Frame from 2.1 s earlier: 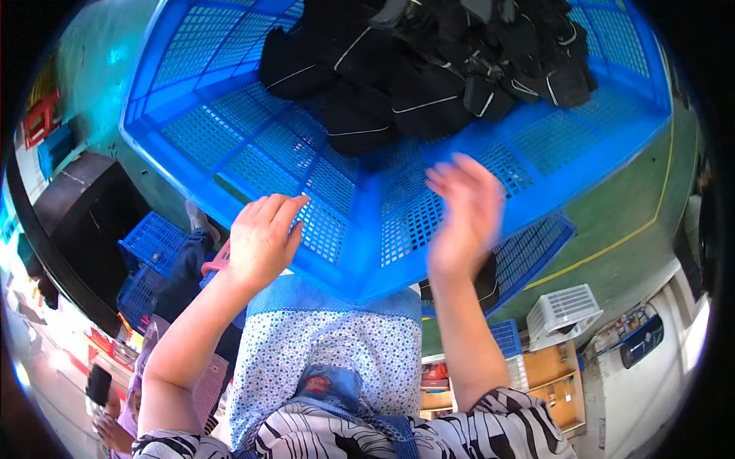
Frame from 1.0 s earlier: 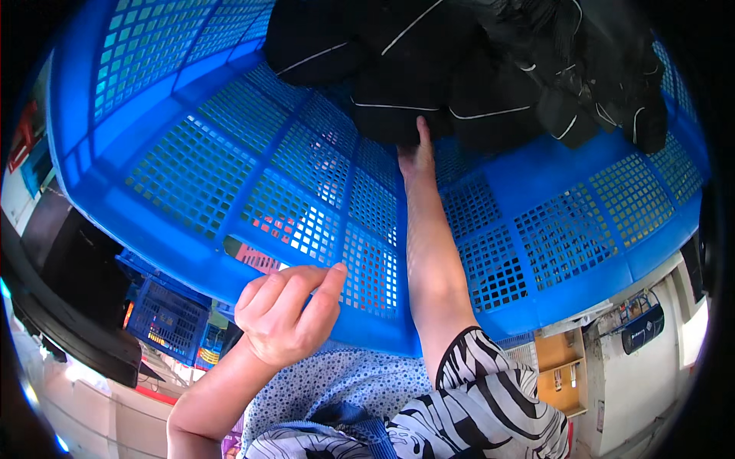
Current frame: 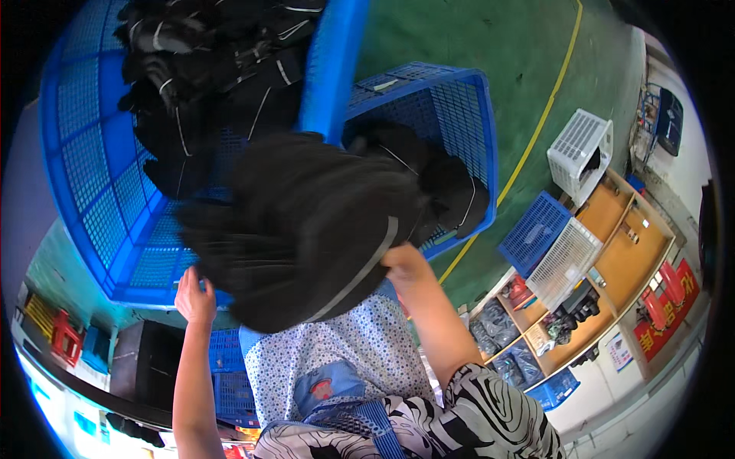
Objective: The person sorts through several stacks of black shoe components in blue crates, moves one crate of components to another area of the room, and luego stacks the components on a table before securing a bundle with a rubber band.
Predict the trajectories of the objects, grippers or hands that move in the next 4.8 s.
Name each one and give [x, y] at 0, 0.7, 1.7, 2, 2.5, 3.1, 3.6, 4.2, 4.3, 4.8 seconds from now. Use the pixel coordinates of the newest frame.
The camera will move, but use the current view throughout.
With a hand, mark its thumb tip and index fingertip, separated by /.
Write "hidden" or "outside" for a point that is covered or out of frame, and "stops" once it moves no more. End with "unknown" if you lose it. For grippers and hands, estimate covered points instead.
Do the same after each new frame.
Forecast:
bundle of black shoe pieces: [316, 229] [423, 111] hidden hidden hidden hidden [396, 101] [396, 101] [396, 101] hidden
bundle of black shoe pieces: [258, 109] [258, 109] [258, 109] [266, 105] [262, 108] [249, 109] [223, 166] [409, 182] [413, 147] [381, 116]
left hand: [205, 276]/[198, 264] [174, 298]/[169, 285] [200, 284]/[193, 276] [203, 285]/[196, 276] [205, 281]/[199, 272] [203, 281]/[196, 274] [197, 282]/[191, 274] [180, 287]/[176, 279] [174, 294]/[170, 286] [181, 292]/[176, 283]
right hand: [382, 258]/[361, 218] [438, 123]/[442, 114] [228, 166]/[238, 165] [284, 103]/[285, 108] [267, 112]/[276, 110] [255, 110]/[266, 108] [241, 176]/[240, 172] [440, 204]/[426, 194] [438, 169]/[431, 159] [397, 129]/[412, 118]

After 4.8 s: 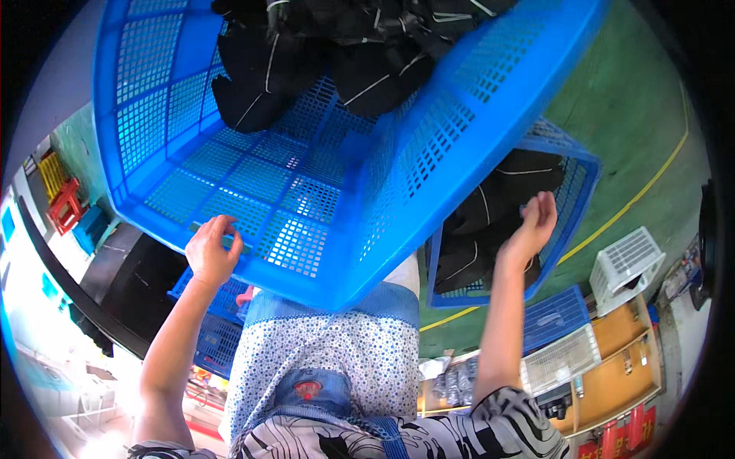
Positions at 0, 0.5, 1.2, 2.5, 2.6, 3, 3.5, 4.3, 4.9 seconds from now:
bundle of black shoe pieces: [369, 84] [369, 84] [367, 94] [539, 177] [539, 177] hidden hidden hidden hidden
left hand: [233, 234]/[231, 222] [251, 235]/[248, 222] [256, 237]/[253, 226] [244, 227]/[240, 216] [247, 228]/[241, 216] [273, 215]/[270, 203] [182, 288]/[179, 275] [79, 275]/[73, 275] [90, 277]/[92, 266]
right hand: [535, 198]/[548, 194] [371, 110]/[376, 116] [382, 102]/[381, 102] [524, 197]/[513, 207] [511, 198]/[510, 195] [370, 249]/[379, 207] [320, 233]/[327, 214] [172, 145]/[183, 135] [47, 152]/[51, 146]

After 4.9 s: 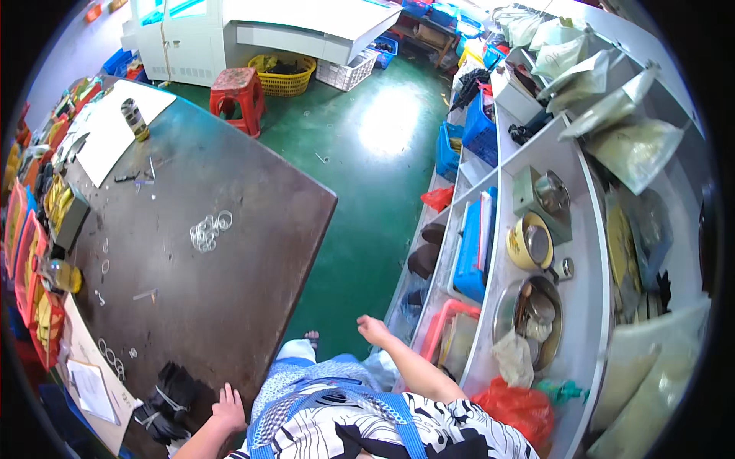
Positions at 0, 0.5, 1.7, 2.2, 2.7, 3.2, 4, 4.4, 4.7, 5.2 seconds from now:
blue basket with red and black plastic bags: [382, 52] [382, 52] [382, 52] [382, 52] [382, 52] [378, 49] [397, 45] [410, 45] [420, 55] [428, 65]
left hand: [241, 417]/[233, 391] [287, 253]/[277, 237] [381, 80]/[378, 81] [384, 46]/[385, 45] [379, 18]/[379, 12] [378, 13]/[374, 6] [383, 14]/[377, 8] [384, 16]/[385, 8] [385, 18]/[384, 9] [384, 22]/[383, 14]
right hand: [359, 327]/[358, 320] [419, 299]/[420, 299] [447, 133]/[444, 133] [434, 96]/[433, 98] [417, 78]/[416, 80] [377, 66]/[376, 69] [400, 64]/[400, 65] [410, 63]/[408, 64] [421, 77]/[420, 78] [418, 89]/[418, 91]

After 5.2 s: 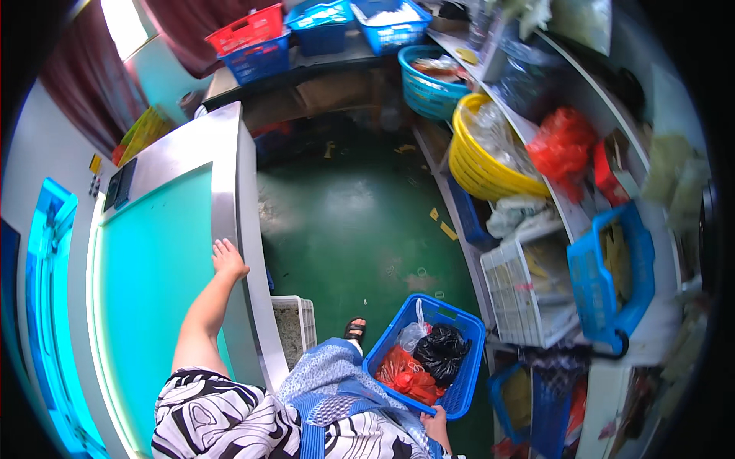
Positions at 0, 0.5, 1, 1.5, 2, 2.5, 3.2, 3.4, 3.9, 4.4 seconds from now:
blue basket with red and black plastic bags: [424, 356] [434, 416] [425, 431] outside outside outside outside outside outside outside
left hand: [246, 268]/[221, 238] [313, 263]/[311, 255] [420, 346]/[430, 341] [471, 405]/[473, 400] [499, 447]/[499, 447] [511, 458]/outside outside outside outside outside
right hand: [431, 407]/[434, 407] [400, 452]/[401, 454] [386, 452]/[382, 454] outside outside outside outside outside outside outside

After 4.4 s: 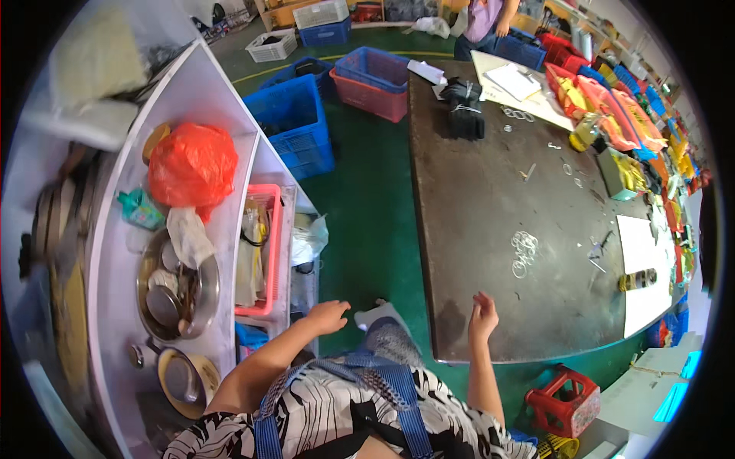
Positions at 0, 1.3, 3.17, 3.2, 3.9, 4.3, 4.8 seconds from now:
empty light blue basket: [374, 69] [374, 69] [239, 95] [236, 97] [236, 142] [250, 144] [250, 144]
left hand: [344, 320]/[345, 309] [304, 144]/[301, 149] [262, 92]/[264, 94] [260, 97]/[262, 99] [226, 127]/[232, 129] [232, 105]/[237, 112] [292, 154]/[301, 160]
right hand: [477, 304]/[479, 292] [375, 92]/[374, 94] [273, 52]/[273, 58] [264, 57]/[265, 62] [299, 96]/[300, 101] [309, 110]/[310, 114] [287, 138]/[288, 140]

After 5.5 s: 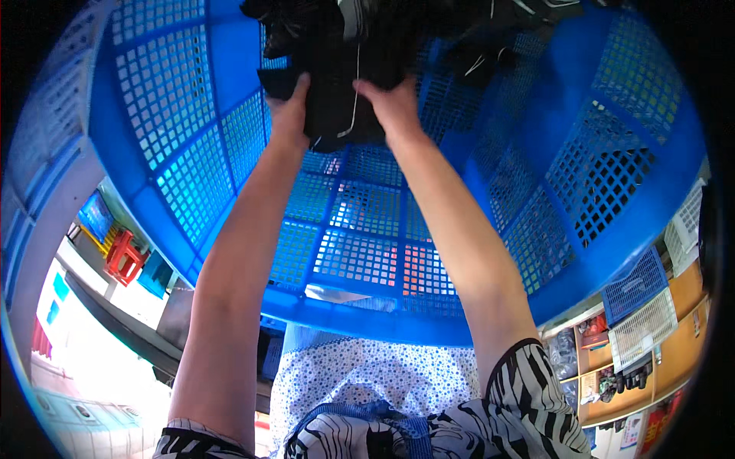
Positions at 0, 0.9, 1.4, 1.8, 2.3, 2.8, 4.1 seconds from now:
bundle of black shoe pieces: [345, 98] [295, 238] [563, 221] [569, 202] hidden hidden [630, 270]
bundle of black shoe pieces: hidden [344, 67] [344, 67] [344, 67] [344, 67] [372, 57] outside
left hand: [309, 76]/[294, 74] [229, 255]/[240, 226] [515, 364]/[485, 269] [338, 223]/[319, 197] [310, 113]/[295, 106] [331, 26]/[328, 23] [294, 388]/[247, 284]
right hand: [357, 84]/[396, 62] [301, 254]/[341, 205] [570, 256]/[570, 240] [564, 217]/[576, 213] [372, 75]/[399, 62] [405, 29]/[418, 24] [416, 370]/[491, 259]

